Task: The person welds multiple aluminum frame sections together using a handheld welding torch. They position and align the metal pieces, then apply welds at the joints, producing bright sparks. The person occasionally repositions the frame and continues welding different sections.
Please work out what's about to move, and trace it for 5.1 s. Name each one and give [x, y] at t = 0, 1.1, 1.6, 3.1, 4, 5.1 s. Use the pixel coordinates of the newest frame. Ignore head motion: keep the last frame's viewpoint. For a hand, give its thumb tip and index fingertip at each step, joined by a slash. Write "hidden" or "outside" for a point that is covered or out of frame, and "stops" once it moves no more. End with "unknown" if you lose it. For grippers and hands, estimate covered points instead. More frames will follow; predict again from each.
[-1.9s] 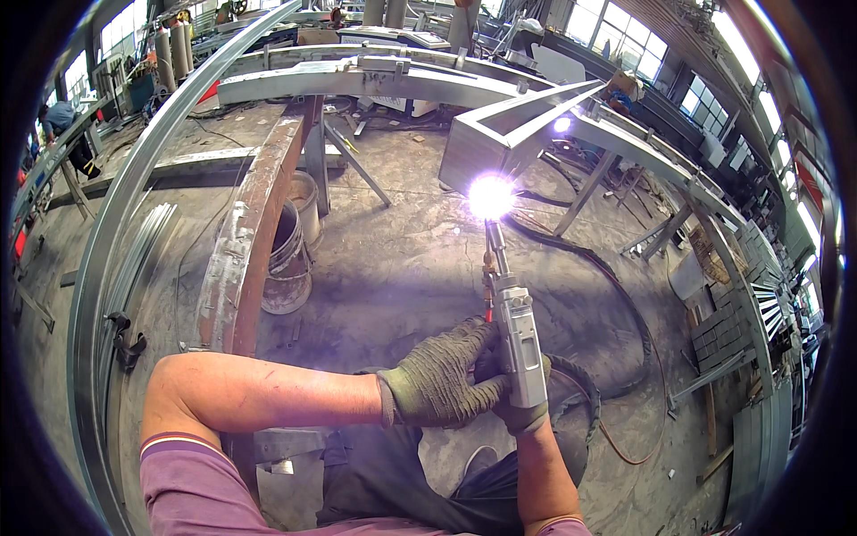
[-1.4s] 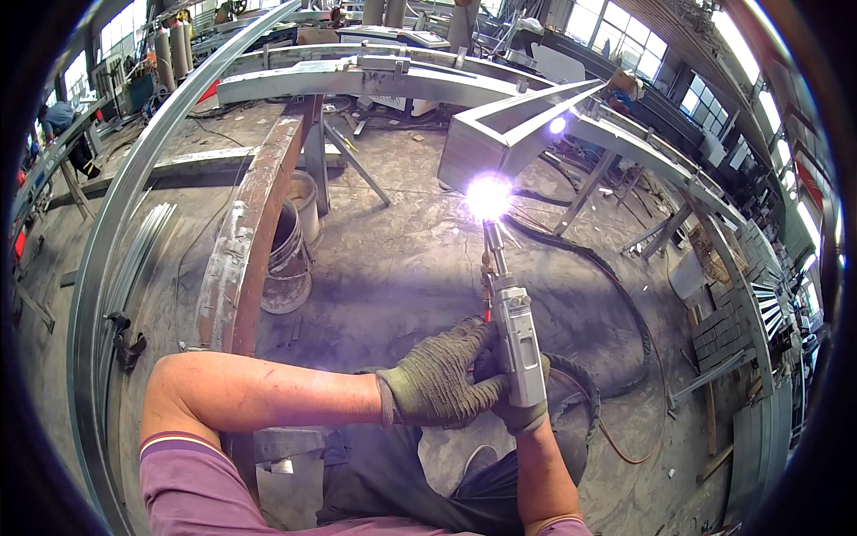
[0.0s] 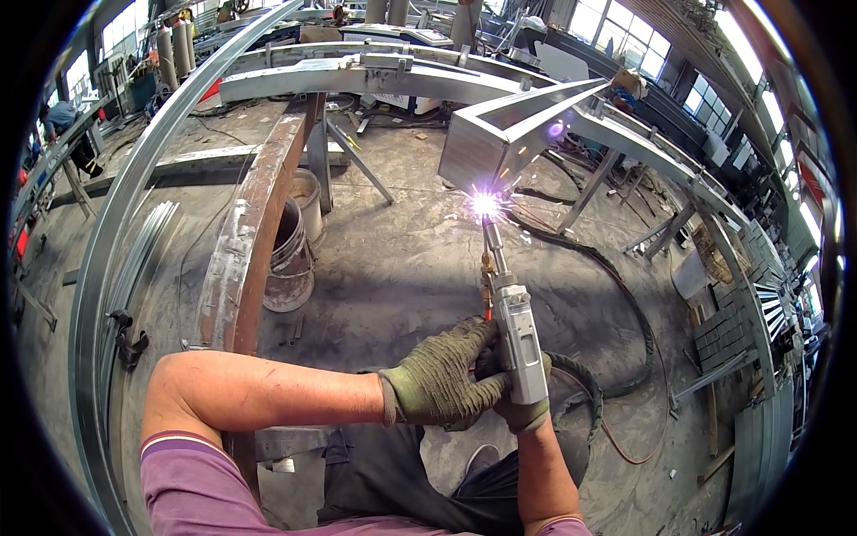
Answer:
handheld welding torch: [517, 332] [548, 326] [642, 351] [731, 310] [701, 210] [681, 175]
long narrow rectangular aluminum frame: [528, 121] [528, 121] [528, 121] [572, 109] [555, 131] [542, 134]
left hand: [502, 381]/[505, 333] [426, 412]/[434, 387] [552, 464]/[541, 447] [594, 133]/[576, 113] [574, 129]/[548, 106] [569, 126]/[537, 97]
right hand: [471, 374]/[482, 356] [522, 338]/[523, 335] [623, 351]/[621, 355] [719, 317]/[722, 314] [697, 205]/[698, 217] [679, 173]/[682, 177]

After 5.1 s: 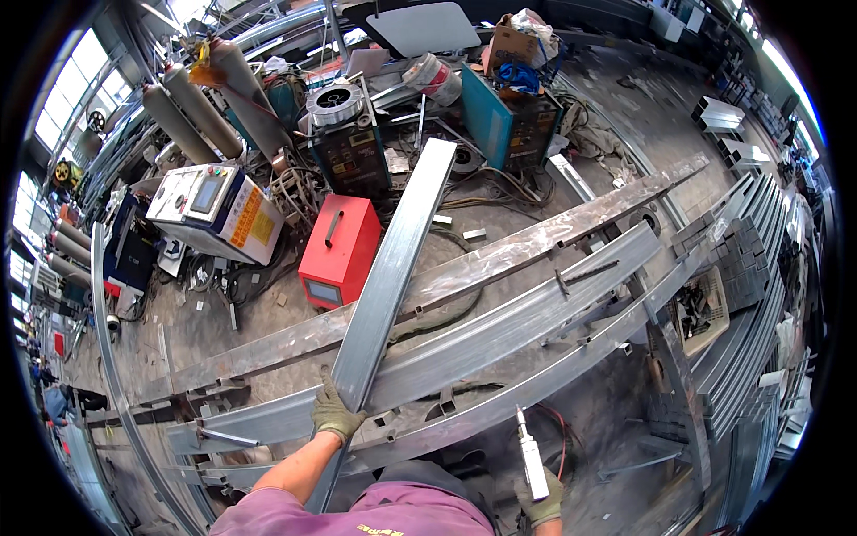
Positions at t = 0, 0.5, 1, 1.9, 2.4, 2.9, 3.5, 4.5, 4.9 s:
handheld welding torch: [532, 464] [527, 467] [540, 464] [595, 485] [591, 511] [591, 518] [626, 504] [670, 439] [670, 432]
long narrow rectangular aluminum frame: [360, 362] [340, 374] [351, 408] [406, 435] [392, 416] [403, 395] [412, 379] [517, 385] [510, 391]
left hand: [367, 416]/[318, 374] [343, 418]/[315, 370] [355, 453]/[327, 396] [376, 475]/[381, 414] [355, 441]/[385, 389] [363, 412]/[398, 366] [372, 377]/[401, 351] [567, 367]/[548, 376] [561, 367]/[538, 380]
right hand: [515, 483]/[527, 475] [512, 485]/[524, 479] [523, 479]/[534, 476] [575, 487]/[577, 485] [570, 509]/[574, 507] [565, 519]/[569, 517] [602, 504]/[608, 501] [655, 444]/[656, 443] [655, 437]/[657, 436]

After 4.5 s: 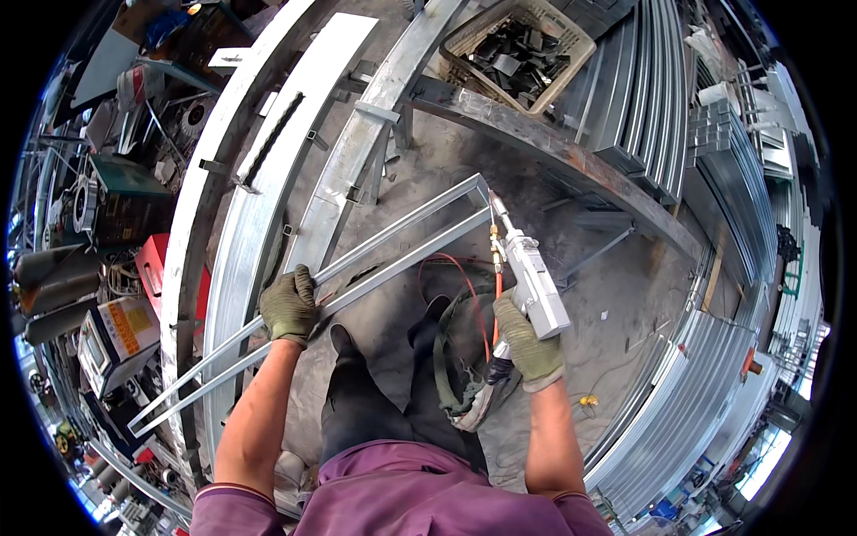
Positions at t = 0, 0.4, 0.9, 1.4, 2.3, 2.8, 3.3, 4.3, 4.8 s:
handheld welding torch: [532, 281] [529, 267] [525, 262] [522, 263] [519, 266] [518, 268] [516, 274] [521, 279] [528, 271]
right hand: [499, 305]/[502, 301] [497, 291]/[501, 288] [493, 286]/[498, 281] [489, 286]/[495, 276] [486, 290]/[494, 281] [487, 293]/[494, 286] [485, 298]/[493, 295] [488, 301]/[494, 296] [492, 292]/[499, 285]

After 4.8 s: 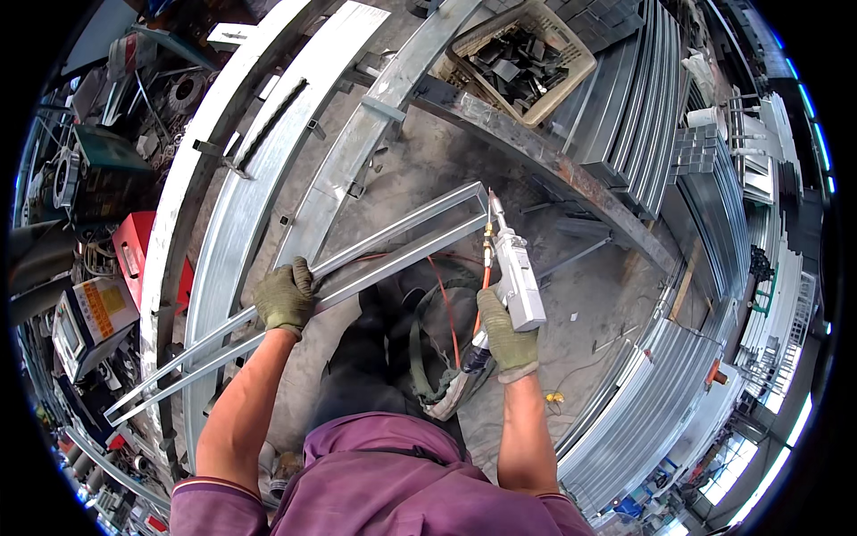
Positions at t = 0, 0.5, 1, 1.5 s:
handheld welding torch: [517, 277] [552, 289] [652, 230] [583, 231]
left hand: [304, 263]/[296, 282] [301, 262]/[297, 278] [342, 244]/[327, 242] [333, 236]/[325, 258]
right hand: [482, 294]/[488, 288] [519, 309]/[522, 308] [629, 267]/[632, 252] [590, 259]/[582, 244]

